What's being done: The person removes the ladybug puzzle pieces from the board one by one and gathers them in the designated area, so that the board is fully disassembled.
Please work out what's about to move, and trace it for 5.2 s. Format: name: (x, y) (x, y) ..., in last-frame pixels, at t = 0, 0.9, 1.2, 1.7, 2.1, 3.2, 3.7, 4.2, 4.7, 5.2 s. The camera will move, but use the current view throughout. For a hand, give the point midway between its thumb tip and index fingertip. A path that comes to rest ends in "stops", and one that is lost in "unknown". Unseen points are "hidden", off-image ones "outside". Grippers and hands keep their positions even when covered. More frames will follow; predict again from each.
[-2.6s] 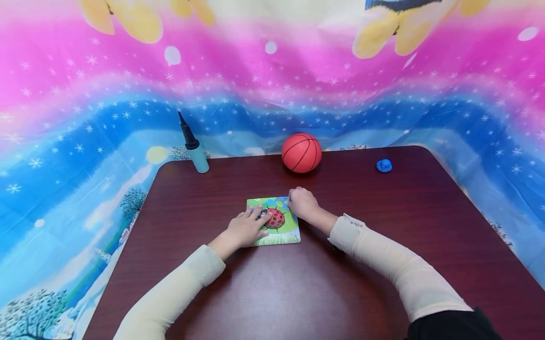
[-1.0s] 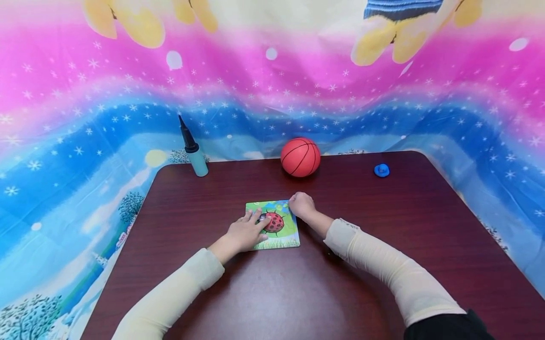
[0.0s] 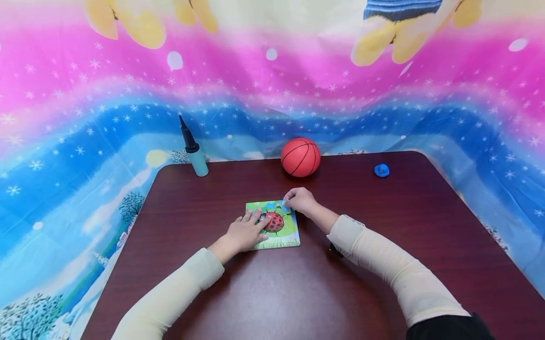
blue and green corner puzzle piece: (285, 207) (350, 205) (370, 205) (380, 204) stops

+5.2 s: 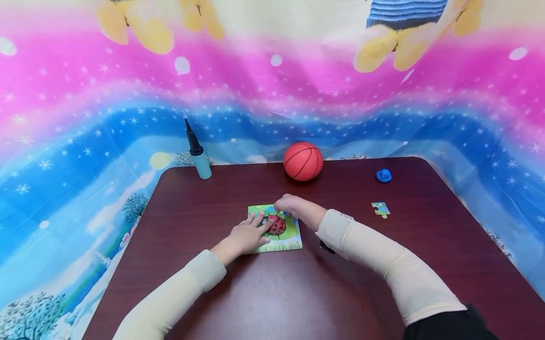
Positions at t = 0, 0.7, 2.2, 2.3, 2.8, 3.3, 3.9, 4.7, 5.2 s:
blue, green and red edge puzzle piece: (272, 211) (272, 211) (270, 211) (269, 210) (287, 198) (325, 199) (346, 203) stops
right hand: (281, 206) (283, 203) (279, 210) (278, 209) (296, 197) (333, 199) (354, 201) (354, 202) (318, 205)

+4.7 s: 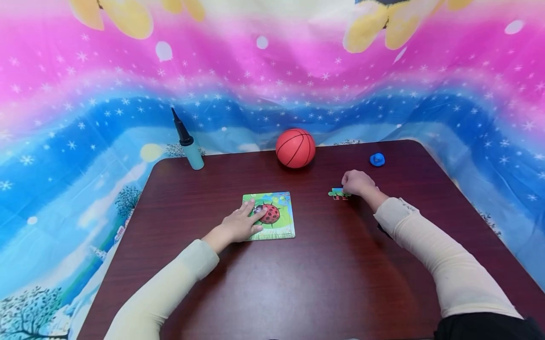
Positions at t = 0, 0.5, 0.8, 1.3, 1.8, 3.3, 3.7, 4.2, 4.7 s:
green corner puzzle piece: (250, 199) (250, 199) (250, 199) (250, 199) (250, 199) (249, 205) (263, 187) (306, 185) (309, 193)
right hand: (347, 189) (311, 193) (275, 202) (258, 211) (261, 207) (252, 203) (268, 183) (310, 179) (315, 189)

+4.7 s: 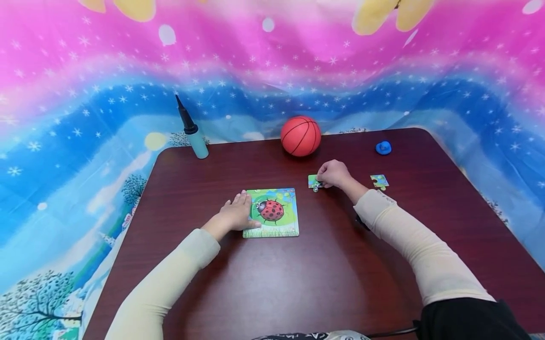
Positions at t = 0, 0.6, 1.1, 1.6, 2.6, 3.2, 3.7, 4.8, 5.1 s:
green and red edge puzzle piece: (287, 211) (287, 211) (287, 211) (287, 211) (288, 212) (277, 207) (301, 197) (389, 203) (387, 204)
right hand: (321, 178) (315, 178) (293, 195) (290, 214) (288, 210) (283, 208) (304, 197) (391, 200) (392, 199)

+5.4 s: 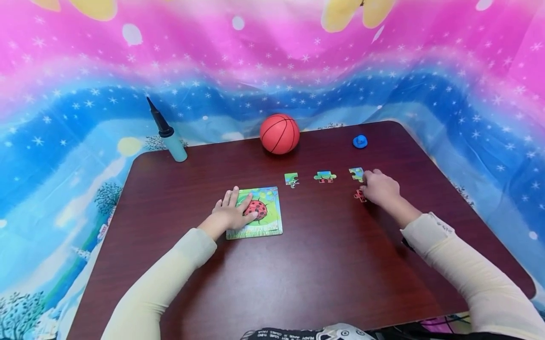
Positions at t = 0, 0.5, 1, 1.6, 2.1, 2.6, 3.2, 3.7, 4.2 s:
left hand: (256, 204) (256, 203) (249, 207) (246, 210) stops
right hand: (364, 187) (292, 199) (261, 213) (252, 207) (253, 205) (251, 204) (250, 203) (249, 204) (248, 212)

